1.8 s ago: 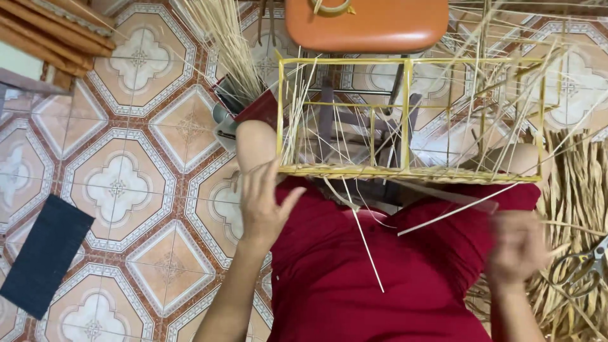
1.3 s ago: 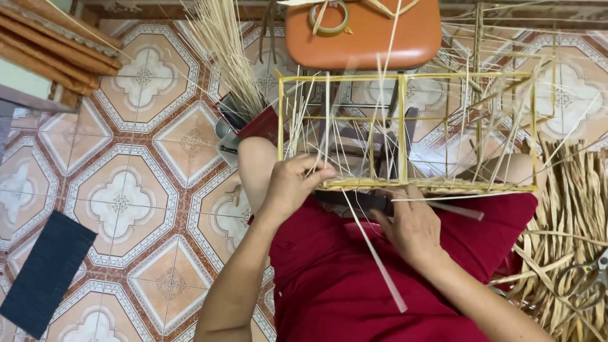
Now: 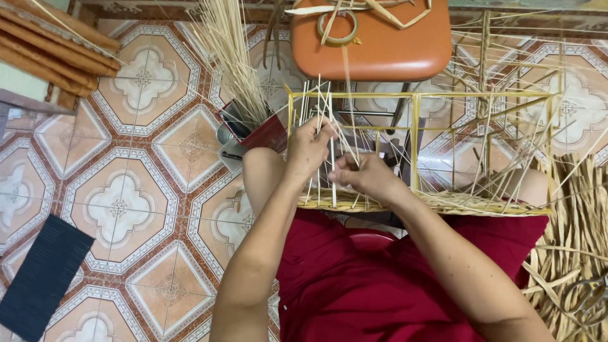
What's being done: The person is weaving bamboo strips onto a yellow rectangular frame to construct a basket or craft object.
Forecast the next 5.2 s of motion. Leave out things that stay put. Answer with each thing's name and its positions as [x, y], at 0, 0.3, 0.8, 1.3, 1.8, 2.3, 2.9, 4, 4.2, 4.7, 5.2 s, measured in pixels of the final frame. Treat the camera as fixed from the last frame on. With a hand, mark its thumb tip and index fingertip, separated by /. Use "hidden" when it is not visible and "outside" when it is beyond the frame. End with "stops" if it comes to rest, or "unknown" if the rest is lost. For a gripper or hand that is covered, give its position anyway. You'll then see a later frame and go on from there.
left hand: [335, 125]/[338, 132] [332, 138]/[335, 135] [332, 207]/[334, 206] [333, 209]/[336, 212] [338, 174]/[338, 179] [335, 140]/[339, 145] [333, 124]/[336, 130] [376, 181]/[376, 177] [367, 179]/[370, 175] [351, 163]/[356, 155] [352, 182]/[360, 189]
right hand: [332, 172]/[336, 174] [334, 175]/[342, 182] [345, 205]/[348, 205] [352, 216]/[355, 214] [338, 157]/[338, 160] [356, 134]/[348, 134] [347, 142]/[344, 141] [357, 131]/[345, 137] [388, 183]/[386, 170] [385, 167]/[382, 153] [362, 202]/[348, 172]

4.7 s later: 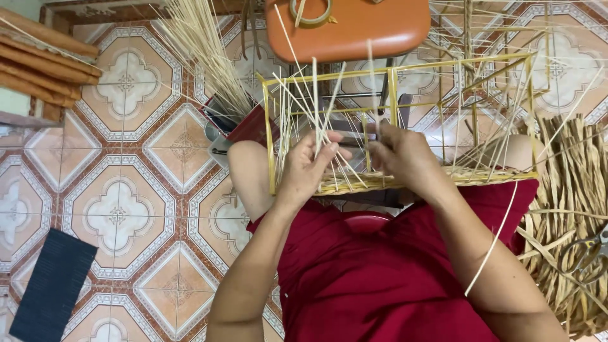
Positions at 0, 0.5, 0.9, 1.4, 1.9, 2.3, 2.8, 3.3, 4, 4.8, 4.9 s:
yellow rectangular basket frame with woven strips: [397, 127] [400, 122] [398, 120] [401, 121] [401, 119] [402, 116] [401, 119] [401, 114] [396, 114] stops
left hand: [334, 147]/[339, 139] [337, 167]/[346, 174] [343, 186]/[344, 178] [351, 190]/[348, 183] [352, 183]/[349, 173] [354, 184]/[350, 173] [366, 170]/[352, 175] [348, 131]/[339, 135] [371, 134]/[374, 136] [301, 189]/[299, 173] [294, 185]/[292, 176]
right hand: [370, 149]/[367, 135] [343, 187]/[325, 157] [366, 179]/[336, 159] [382, 186]/[383, 179] [386, 186]/[380, 176] [392, 189]/[413, 188] [393, 185]/[408, 188] [413, 218]/[421, 193] [398, 221]/[401, 201] [375, 183]/[379, 162] [373, 181]/[376, 165]

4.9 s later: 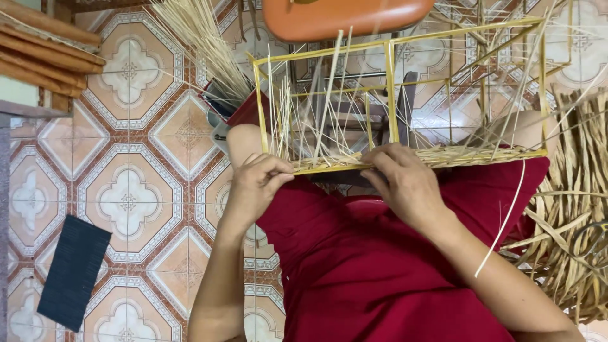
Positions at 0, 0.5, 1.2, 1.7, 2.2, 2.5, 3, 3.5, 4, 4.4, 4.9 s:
yellow rectangular basket frame with woven strips: [395, 103] [391, 99] [367, 83] [397, 91] stops
metal scissors: [593, 236] [593, 236] outside [565, 200] [493, 215] [438, 226] [387, 186] stops
left hand: [290, 177]/[289, 168] [298, 166]/[296, 159] [246, 161]/[243, 159] [333, 167]/[338, 160] [346, 144]/[344, 144] [343, 148]/[340, 148] [336, 150]/[334, 143] [338, 152]/[336, 148] [340, 152]/[337, 149] [341, 149]/[339, 144] [338, 156]/[338, 152]
right hand: [369, 170]/[371, 154] [429, 175]/[430, 173] outside unknown

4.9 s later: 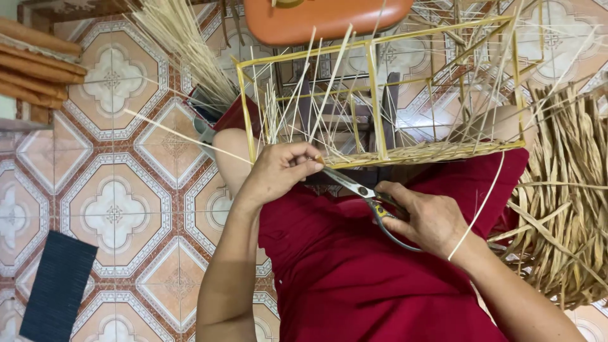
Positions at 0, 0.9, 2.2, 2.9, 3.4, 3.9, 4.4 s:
metal scissors: [367, 195] outside outside stops
left hand: [319, 167]/[319, 163] [325, 201]/[321, 189] [410, 129]/[407, 122] [438, 147]/[437, 150] [448, 169]/[449, 148] [444, 155]/[441, 150] [441, 152]/[436, 144]
right hand: [383, 220]/[382, 185] outside [417, 126]/[409, 114] [482, 147]/[531, 59] [472, 157]/[446, 142] [469, 163]/[467, 157] [463, 151]/[493, 147]

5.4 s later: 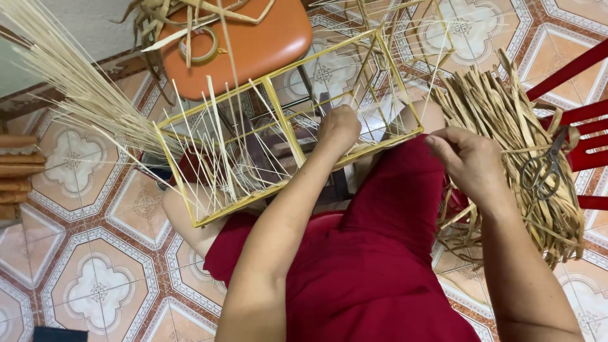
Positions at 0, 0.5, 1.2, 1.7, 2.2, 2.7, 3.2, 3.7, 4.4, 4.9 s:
yellow rectangular basket frame with woven strips: [289, 125] [286, 135] [289, 132] [285, 135] [291, 135] [289, 139] [296, 135] [293, 137] [290, 142] [288, 146]
left hand: [355, 114]/[351, 119] [349, 85]/[361, 92] [339, 183]/[321, 154] [344, 176]/[325, 149] [350, 171]/[343, 159] [355, 170]/[350, 165] [303, 225]/[299, 213] [311, 190]/[306, 185] [271, 211]/[262, 206] [270, 210]/[266, 209]
right hand: [430, 141]/[431, 139] [403, 148]/[405, 133] [442, 117]/[434, 117] [417, 149]/[426, 122] [405, 145]/[399, 141] [407, 136]/[402, 141] [568, 119]/[569, 126] [348, 194]/[339, 189] [307, 194]/[302, 194] [302, 202]/[291, 197]

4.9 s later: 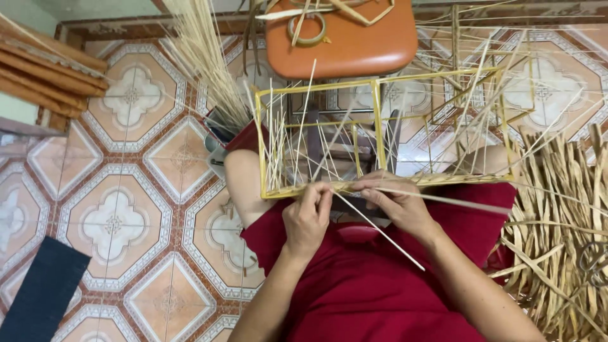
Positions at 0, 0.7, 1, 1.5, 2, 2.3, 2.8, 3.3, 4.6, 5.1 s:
yellow rectangular basket frame with woven strips: [382, 133] [380, 133] [380, 137] [377, 154] [375, 155] [372, 154] [371, 152] [376, 169] [376, 132] [376, 132]
flat pointed pale bamboo stick: [290, 13] [290, 13] [290, 13] [290, 13] [290, 10] outside outside [347, 46] stops
long flat dried fiber strip: [350, 11] [350, 11] [350, 11] [350, 11] [350, 11] [350, 11] [350, 11] outside [219, 7] [305, 185]
left hand: [330, 188]/[327, 187] [291, 187]/[293, 179] [205, 148]/[209, 138] [269, 34]/[270, 18] [279, 26]/[271, 25] outside [284, 10]/outside [342, 35]/[352, 26] [226, 6]/[251, 36] [277, 258]/[280, 268]
right hand: [366, 192]/[357, 184] [374, 190]/[364, 187] [386, 191]/[377, 175] [390, 196]/[380, 185] [384, 195]/[375, 185] [382, 192]/[374, 184] [380, 193]/[372, 184] [382, 211]/[371, 199] [374, 213]/[360, 219] [307, 175]/[297, 181]

